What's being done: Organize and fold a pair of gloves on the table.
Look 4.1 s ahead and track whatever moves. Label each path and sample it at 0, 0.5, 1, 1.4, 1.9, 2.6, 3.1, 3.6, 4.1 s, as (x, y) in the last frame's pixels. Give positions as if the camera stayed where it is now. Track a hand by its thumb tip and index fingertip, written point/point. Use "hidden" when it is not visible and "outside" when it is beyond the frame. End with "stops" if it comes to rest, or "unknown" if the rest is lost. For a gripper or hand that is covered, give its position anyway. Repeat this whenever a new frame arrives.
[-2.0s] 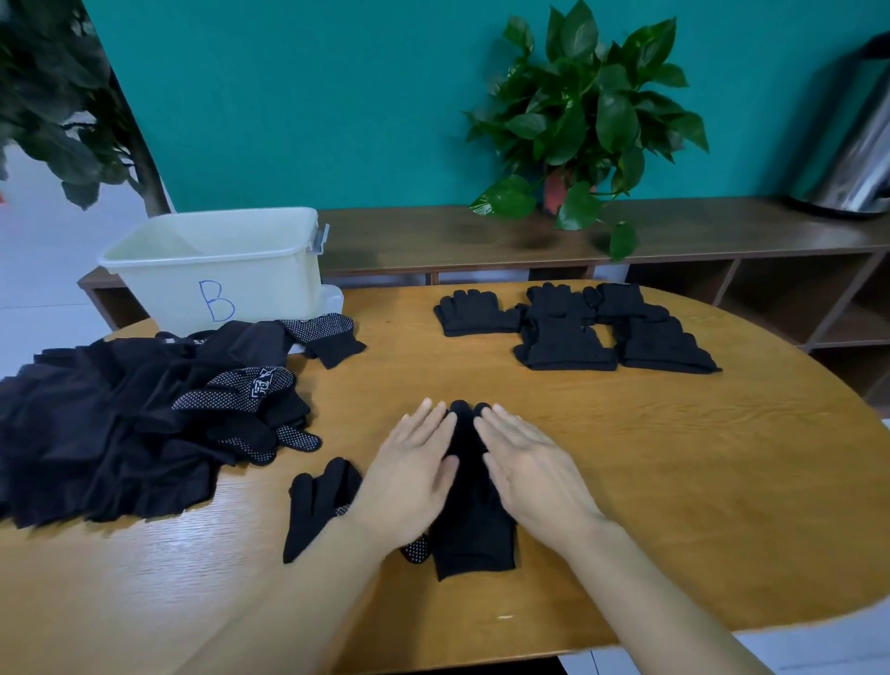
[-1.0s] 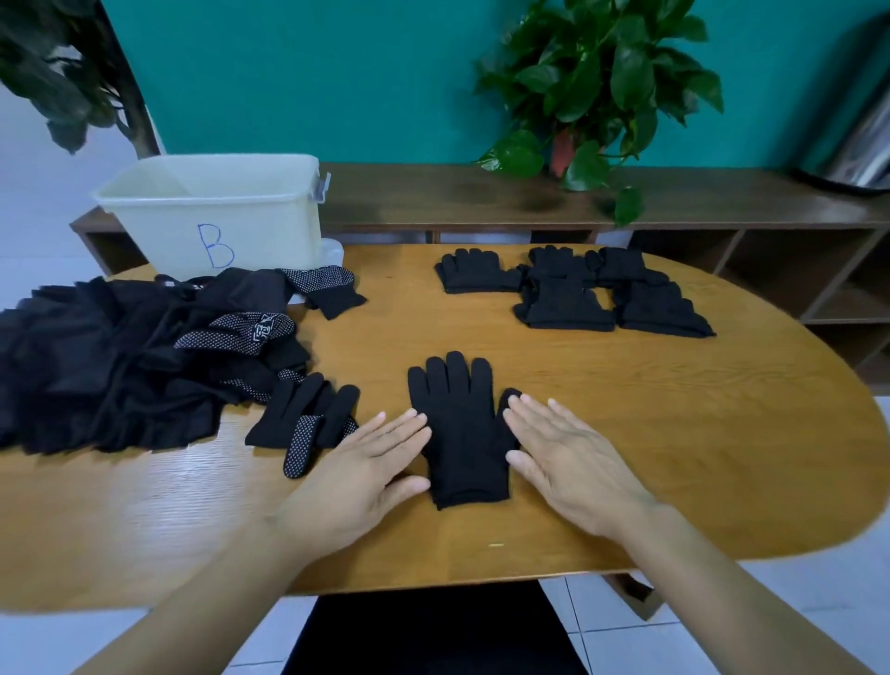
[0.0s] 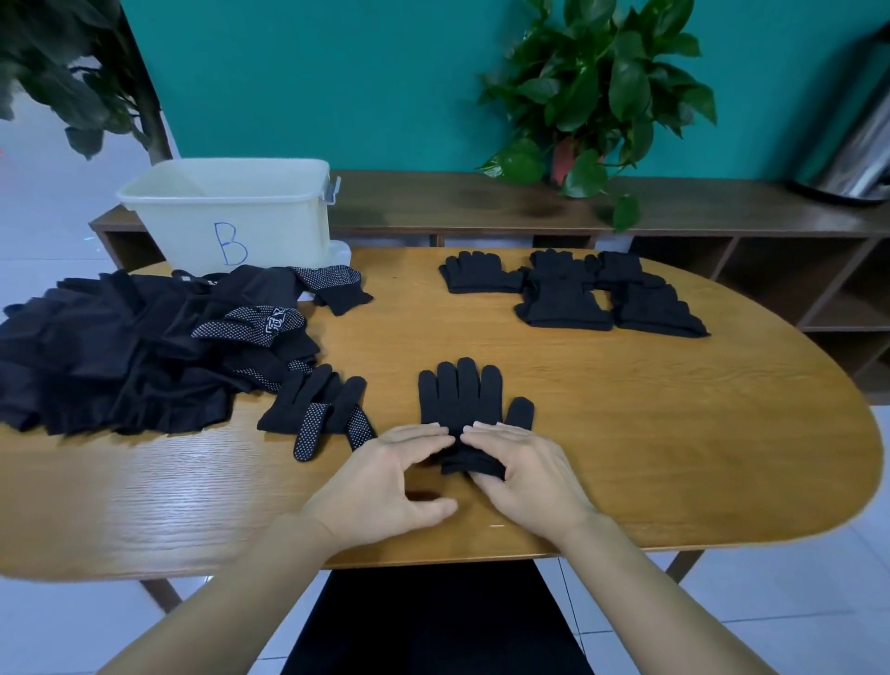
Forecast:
stacked pair of black gloves: (467, 413) (465, 404) (459, 394) (461, 392) (463, 392) (461, 322) (462, 301) (453, 320) (453, 320)
left hand: (457, 497)/(459, 433) (436, 432)/(445, 421) (437, 393)/(433, 387) (437, 394)/(420, 364) (447, 440)/(437, 405) (465, 375)/(457, 331) (465, 346)/(452, 317) (396, 385)/(386, 339) (244, 420)/(247, 376)
right hand: (473, 472)/(460, 432) (502, 432)/(501, 417) (482, 409)/(497, 393) (490, 395)/(503, 388) (495, 432)/(493, 377) (474, 364)/(468, 333) (470, 340)/(471, 311) (461, 375)/(473, 364) (378, 414)/(380, 397)

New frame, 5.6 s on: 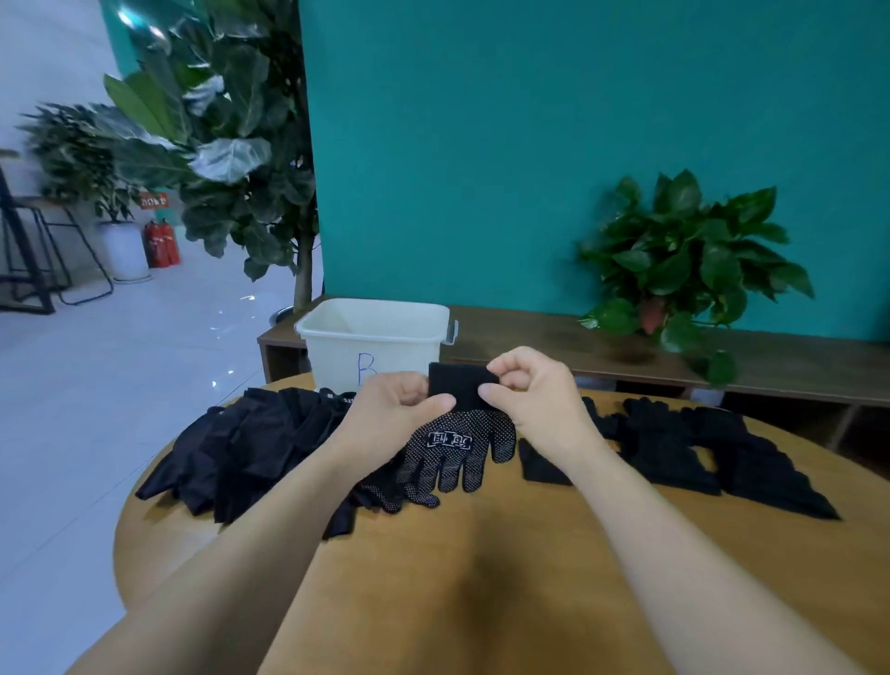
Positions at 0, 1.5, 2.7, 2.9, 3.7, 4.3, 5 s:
black glove with white grip dots: (456, 429) (515, 415) (556, 448) (558, 438) (553, 586) stops
left hand: (450, 402)/(453, 395) (522, 368)/(535, 369) (546, 398)/(543, 395) (552, 407)/(551, 405) (518, 613)/(552, 589) (562, 591)/(545, 528) (547, 622)/(532, 545)
right hand: (477, 386)/(485, 374) (567, 367)/(568, 336) (580, 413)/(588, 415) (588, 424)/(593, 424) (649, 655)/(602, 623) (583, 583)/(585, 529) (580, 606)/(570, 544)

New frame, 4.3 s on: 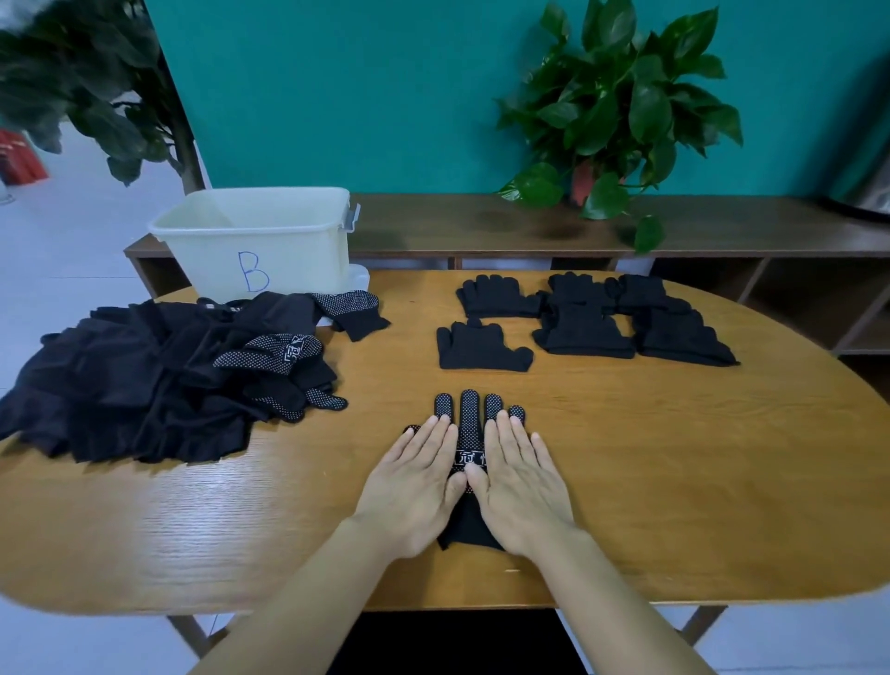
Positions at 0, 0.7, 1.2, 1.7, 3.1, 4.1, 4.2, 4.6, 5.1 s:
black glove with white grip dots: (281, 353) (281, 353) (281, 353) (281, 353) (365, 415) (469, 394) (508, 383) (599, 342) (598, 425)
left hand: (463, 472)/(455, 413) (447, 502)/(438, 431) (335, 454)/(334, 414) (295, 387)/(306, 378) (329, 356)/(311, 373) (439, 341)/(440, 332) (486, 345)/(484, 334) (580, 294)/(573, 292) (581, 460)/(590, 455)
right hand: (481, 462)/(495, 408) (472, 486)/(477, 425) (413, 463)/(406, 433) (346, 378)/(337, 366) (370, 338)/(371, 346) (496, 328)/(500, 329) (532, 328)/(536, 324) (614, 291)/(622, 291) (619, 457)/(623, 452)

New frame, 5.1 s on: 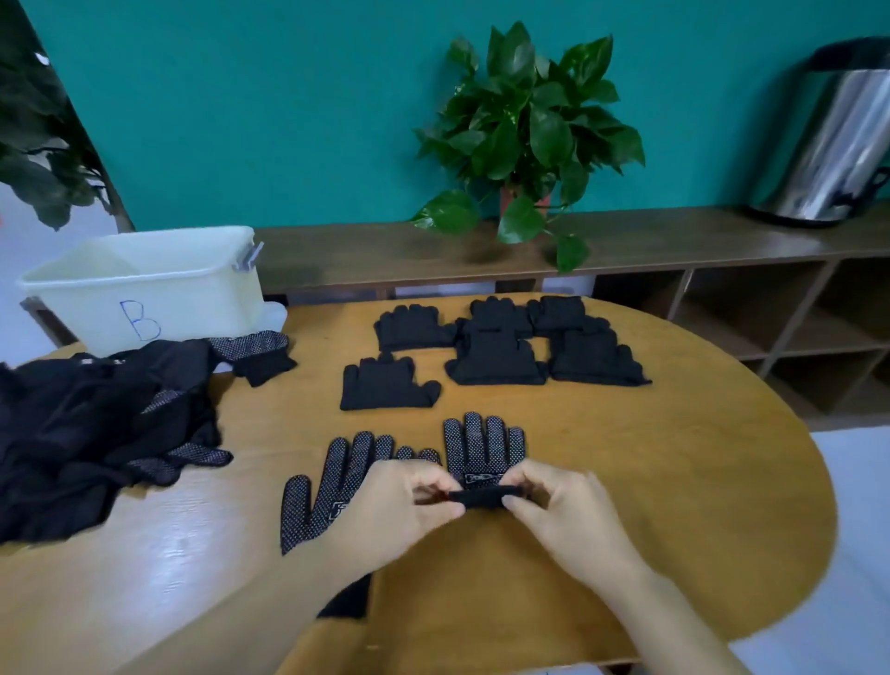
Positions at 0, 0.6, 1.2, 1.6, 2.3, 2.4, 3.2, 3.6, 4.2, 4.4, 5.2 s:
black glove with white grip dots: (483, 466) (449, 523) stops
black glove with white grip dots: (253, 353) (253, 353) (253, 353) (253, 353) (253, 353) (253, 353) (248, 350) (244, 365) (229, 424) (234, 423) (151, 401)
left hand: (460, 508)/(465, 504) (472, 500)/(476, 448) (474, 530)/(467, 457) (481, 581)/(481, 498) (140, 543)/(156, 504) (124, 531)/(139, 499) (261, 383)/(263, 363) (261, 401)/(265, 389) (222, 489)/(242, 452) (218, 473)/(244, 458) (99, 308)/(118, 352)
right hand: (502, 502)/(501, 498) (483, 481)/(482, 435) (480, 503)/(486, 447) (474, 542)/(488, 510) (279, 513)/(291, 507) (247, 485)/(266, 481) (278, 366)/(275, 357) (284, 398)/(284, 393) (249, 476)/(251, 440) (254, 477)/(264, 462) (156, 313)/(179, 344)

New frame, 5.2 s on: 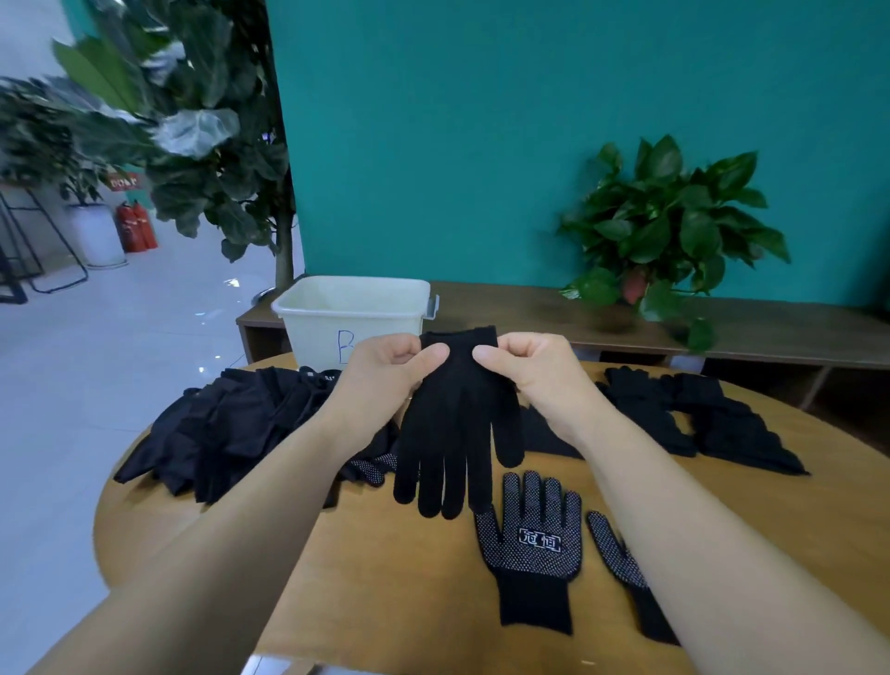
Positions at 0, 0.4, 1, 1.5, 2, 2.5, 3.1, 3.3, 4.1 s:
black glove with white grip dots: (456, 415) (458, 422) (479, 388) (524, 461) (537, 448) (542, 406) (539, 462) (533, 515) (530, 549)
left hand: (443, 344)/(433, 375) (453, 358)/(448, 376) (479, 357)/(488, 340) (504, 410)/(496, 408) (518, 398)/(514, 393) (531, 375)/(530, 371) (524, 450)/(523, 452) (513, 540)/(524, 535) (491, 580)/(516, 565)
right hand: (475, 352)/(481, 376) (486, 373)/(513, 396) (509, 368)/(489, 347) (544, 408)/(548, 422) (556, 397)/(577, 414) (558, 376)/(574, 389) (559, 459)/(573, 477) (554, 555)/(544, 537) (575, 652)/(551, 603)

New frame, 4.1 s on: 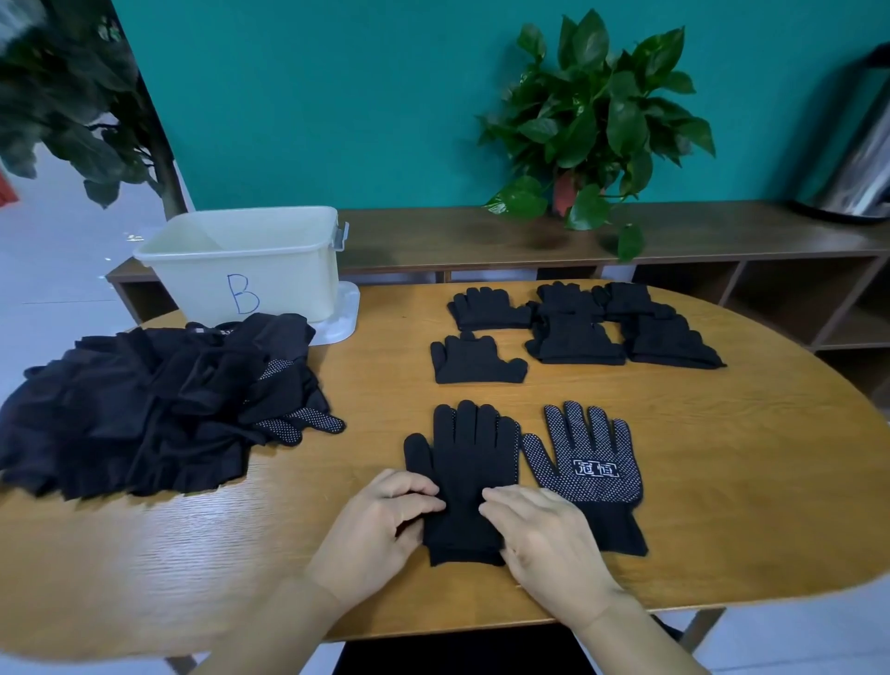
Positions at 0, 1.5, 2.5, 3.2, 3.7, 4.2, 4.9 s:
black glove with white grip dots: hidden hidden hidden (466, 523) (458, 463) stops
black glove with white grip dots: (466, 480) (463, 457) (463, 457) (464, 475) (461, 445) stops
left hand: (423, 521)/(448, 503) (460, 507)/(458, 446) (444, 543)/(456, 529) (431, 520)/(439, 509) (436, 458)/(437, 450) (442, 486)/(430, 436) (455, 503)/(454, 445)
right hand: (512, 572)/(485, 533) (453, 500)/(458, 437) (471, 553)/(469, 503) (487, 525)/(483, 489) (478, 455)/(491, 441) (478, 485)/(485, 443) (473, 501)/(485, 468)

